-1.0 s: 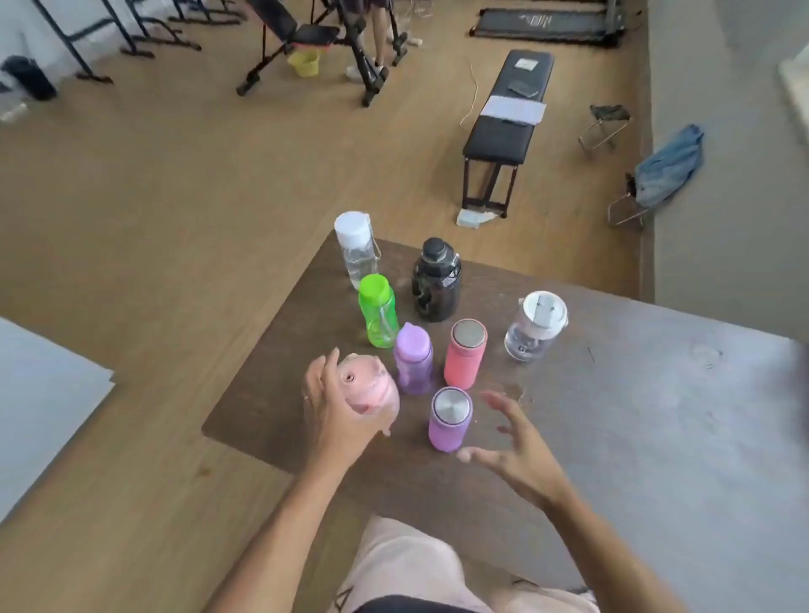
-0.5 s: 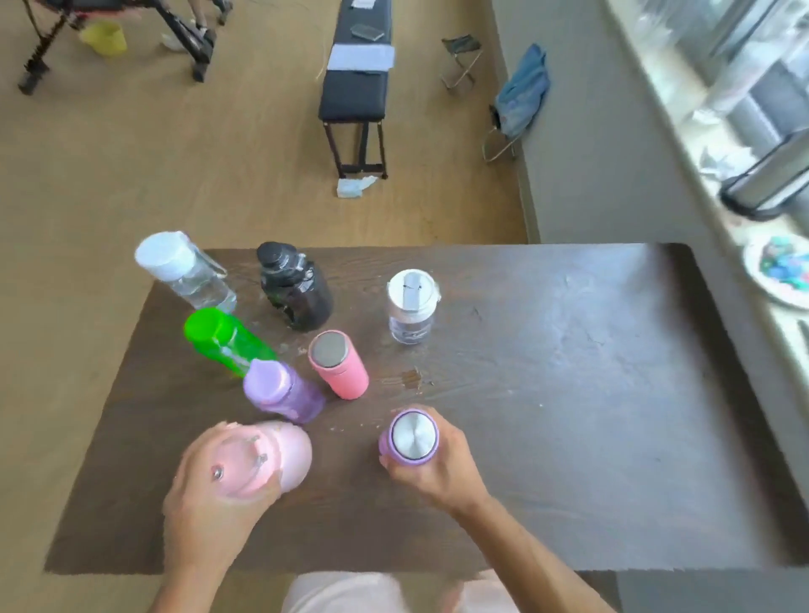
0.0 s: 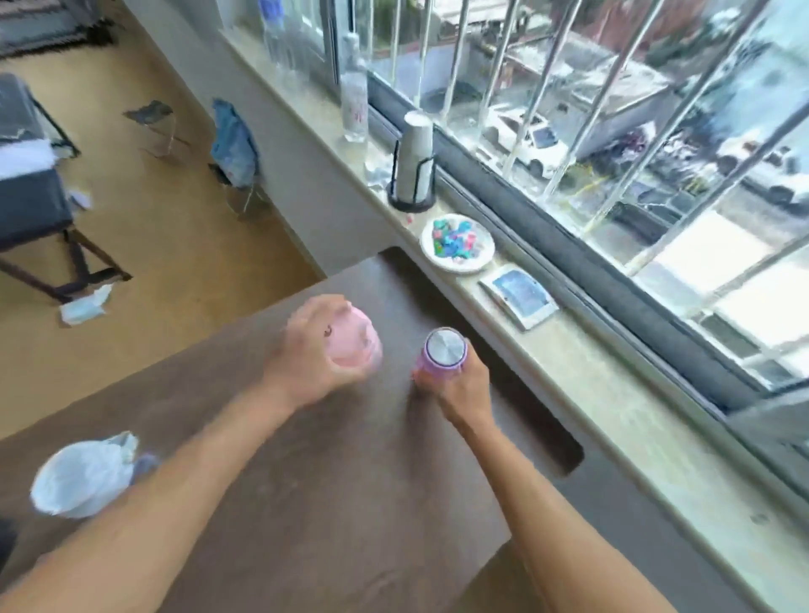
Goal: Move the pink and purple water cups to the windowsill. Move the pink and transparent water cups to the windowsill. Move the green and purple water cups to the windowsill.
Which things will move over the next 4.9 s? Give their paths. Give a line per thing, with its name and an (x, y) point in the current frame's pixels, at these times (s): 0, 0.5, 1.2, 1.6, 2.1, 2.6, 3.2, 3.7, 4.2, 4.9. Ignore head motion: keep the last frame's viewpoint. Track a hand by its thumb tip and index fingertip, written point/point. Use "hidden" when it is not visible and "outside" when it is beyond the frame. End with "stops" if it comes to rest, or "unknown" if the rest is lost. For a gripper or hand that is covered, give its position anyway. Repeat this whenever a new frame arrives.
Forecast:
pale pink jug: (350, 341) (390, 280) stops
purple thermos with steel lid: (441, 356) (440, 321) stops
coral pink thermos with steel lid: outside outside outside outside (40, 573) (448, 396) (511, 387) (511, 383) hidden hidden
short clear cup with white lid: (91, 476) (91, 476) (91, 476) (87, 488) (142, 469) (502, 406) (540, 429) (546, 440) stops
left hand: (373, 363)/(349, 315) (415, 264)/(399, 242) (202, 387)/(157, 353) outside (46, 600)/(9, 568) (461, 404)/(457, 370) (529, 395)/(536, 360) (515, 413)/(505, 346) outside outside
right hand: (414, 374)/(435, 349) (416, 325)/(441, 307) (285, 375)/(314, 333) (24, 554)/(45, 449) (110, 511)/(110, 436) (486, 419)/(524, 373) (526, 436)/(572, 394) (521, 422)/(584, 376) outside/(28, 450) outside

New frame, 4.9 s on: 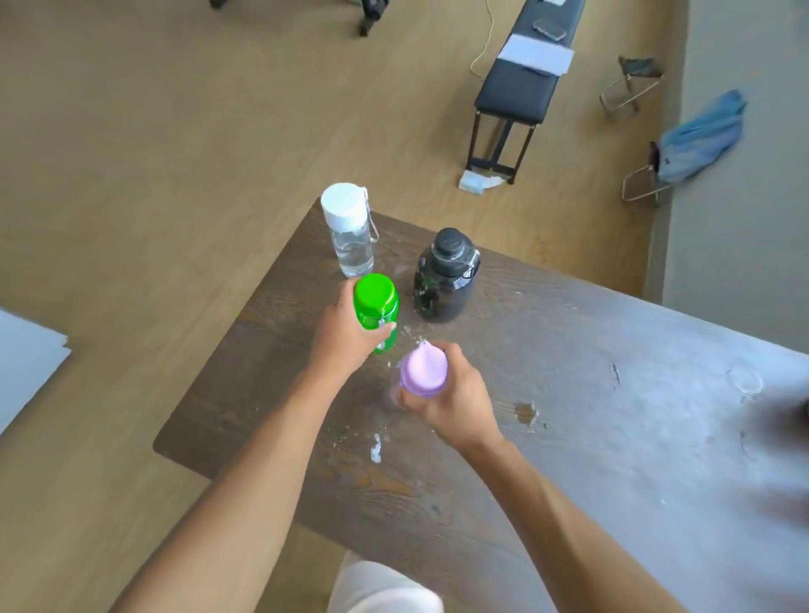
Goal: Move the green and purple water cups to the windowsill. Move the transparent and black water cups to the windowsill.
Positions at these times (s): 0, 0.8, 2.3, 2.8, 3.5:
green plastic bottle: (377, 310) outside (780, 415) stops
lavender plastic bottle: (422, 374) (789, 461) (767, 465) stops
tall clear bottle with white cap: (350, 229) hidden (353, 230) (363, 234) (788, 493)
black water bottle: (446, 274) (446, 274) (440, 281) (447, 290) (762, 579)
left hand: (397, 329)/(367, 283) outside (374, 237)/(343, 184) (383, 231)/(359, 185) outside
right hand: (398, 392)/(426, 350) outside (425, 272)/(459, 216) (435, 278)/(458, 241) outside

